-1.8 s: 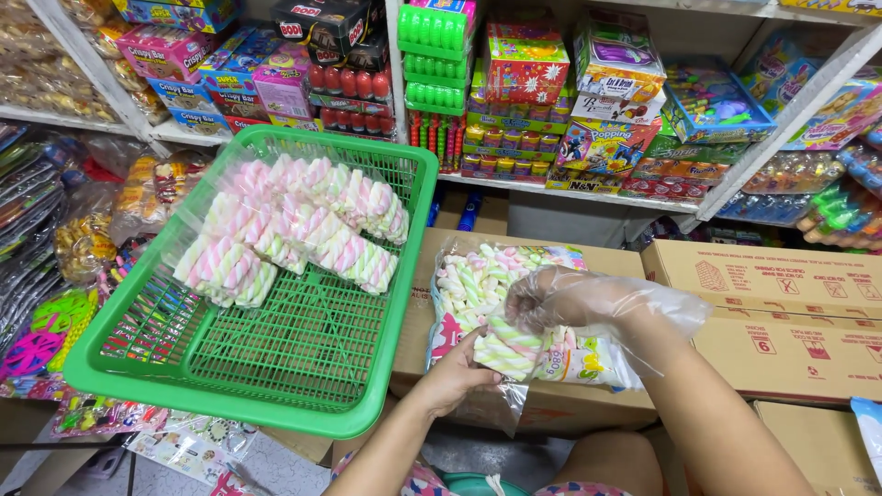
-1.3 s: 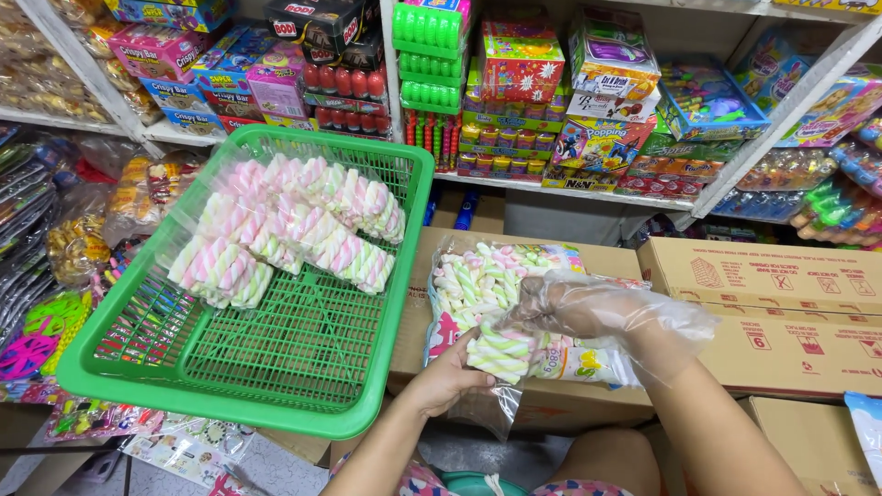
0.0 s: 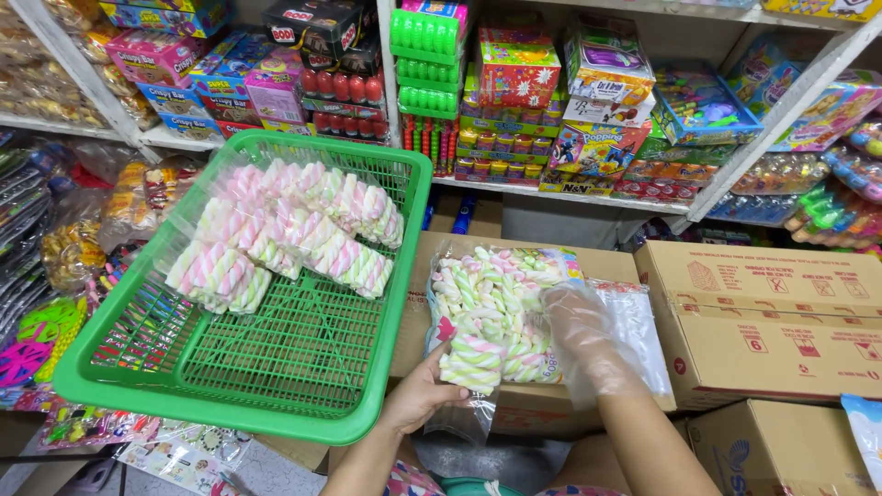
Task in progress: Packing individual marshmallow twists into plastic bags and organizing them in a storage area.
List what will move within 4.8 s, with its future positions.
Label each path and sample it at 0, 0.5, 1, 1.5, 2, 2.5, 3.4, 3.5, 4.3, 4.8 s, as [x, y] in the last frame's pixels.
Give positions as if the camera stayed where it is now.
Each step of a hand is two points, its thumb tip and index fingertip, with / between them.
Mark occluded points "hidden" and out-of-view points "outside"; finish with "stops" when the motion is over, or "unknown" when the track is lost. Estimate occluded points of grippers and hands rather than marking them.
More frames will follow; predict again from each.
small clear bag of marshmallow twists: [473, 365] [489, 354] [490, 352] [492, 352] [494, 346] [495, 351] [471, 346] [472, 350] [477, 359] [485, 368]
left hand: [468, 394]/[461, 336] [485, 389]/[482, 331] [486, 388]/[485, 329] [488, 381]/[484, 326] [491, 375]/[486, 324] [496, 372]/[495, 321] [453, 342]/[496, 325] [451, 346]/[499, 339] [457, 357]/[500, 350] [465, 374]/[503, 368]
right hand: [563, 326]/[548, 300] [516, 318]/[510, 299] [518, 319]/[506, 309] [515, 328]/[506, 310] [526, 316]/[518, 305] [513, 325]/[505, 321] [533, 415]/[508, 396] [529, 421]/[506, 396] [519, 418]/[506, 382] [531, 405]/[510, 371]

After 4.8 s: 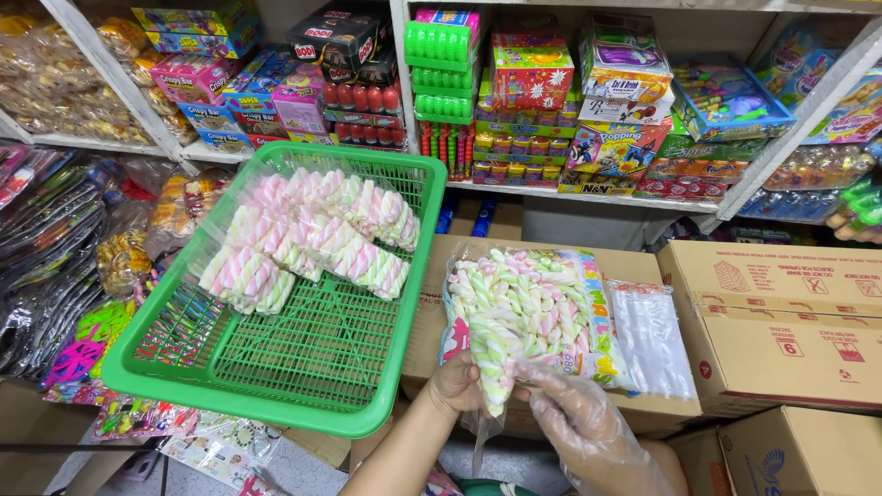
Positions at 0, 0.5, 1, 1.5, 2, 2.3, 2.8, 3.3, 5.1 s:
left hand: [477, 373]/[515, 368] [488, 391]/[481, 342] [491, 382]/[481, 332] [511, 381]/[505, 335] [492, 379]/[489, 338] [493, 380]/[489, 338] [497, 373]/[493, 332] [499, 374]/[496, 332] [491, 374]/[489, 337]
right hand: [536, 402]/[516, 369] [572, 310]/[564, 311] [507, 302]/[519, 283] [506, 332]/[507, 320] [558, 325]/[549, 322] [552, 316]/[543, 316] [518, 299]/[536, 278] [548, 288]/[547, 269] [594, 308]/[572, 309]

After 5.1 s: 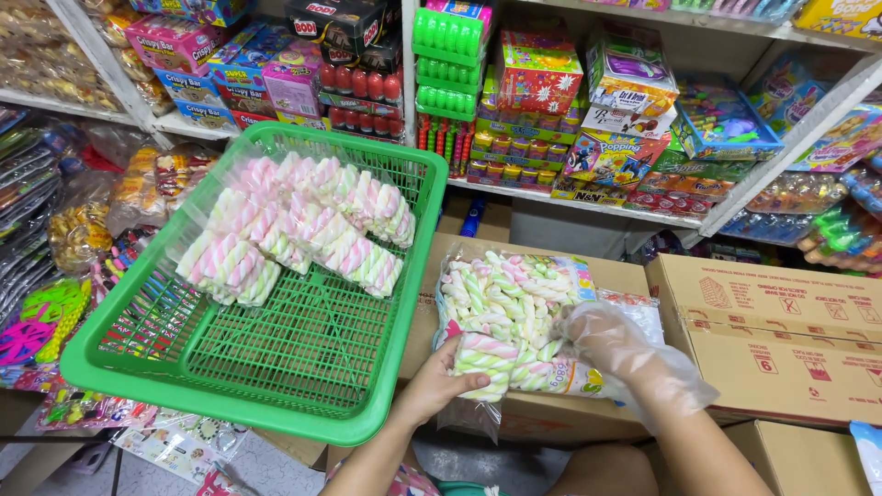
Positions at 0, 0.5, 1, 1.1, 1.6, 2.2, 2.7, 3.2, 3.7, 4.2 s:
small clear bag of marshmallow twists: [484, 366] [498, 370] [500, 375] [495, 370] [488, 370] [505, 376] [505, 356] [519, 318] [523, 322] [556, 326]
left hand: [488, 379]/[486, 341] [502, 399]/[497, 348] [499, 395]/[495, 344] [495, 393]/[486, 340] [489, 390]/[483, 342] [510, 392]/[509, 346] [494, 325]/[496, 312] [510, 273]/[501, 269] [529, 272]/[531, 264] [558, 306]/[563, 301]
right hand: [589, 317]/[566, 316] [526, 355]/[527, 341] [516, 335]/[526, 331] [536, 301]/[535, 303] [549, 333]/[542, 323] [518, 357]/[516, 355] [513, 318]/[509, 312] [522, 365]/[541, 320] [522, 365]/[518, 327] [565, 347]/[565, 307]

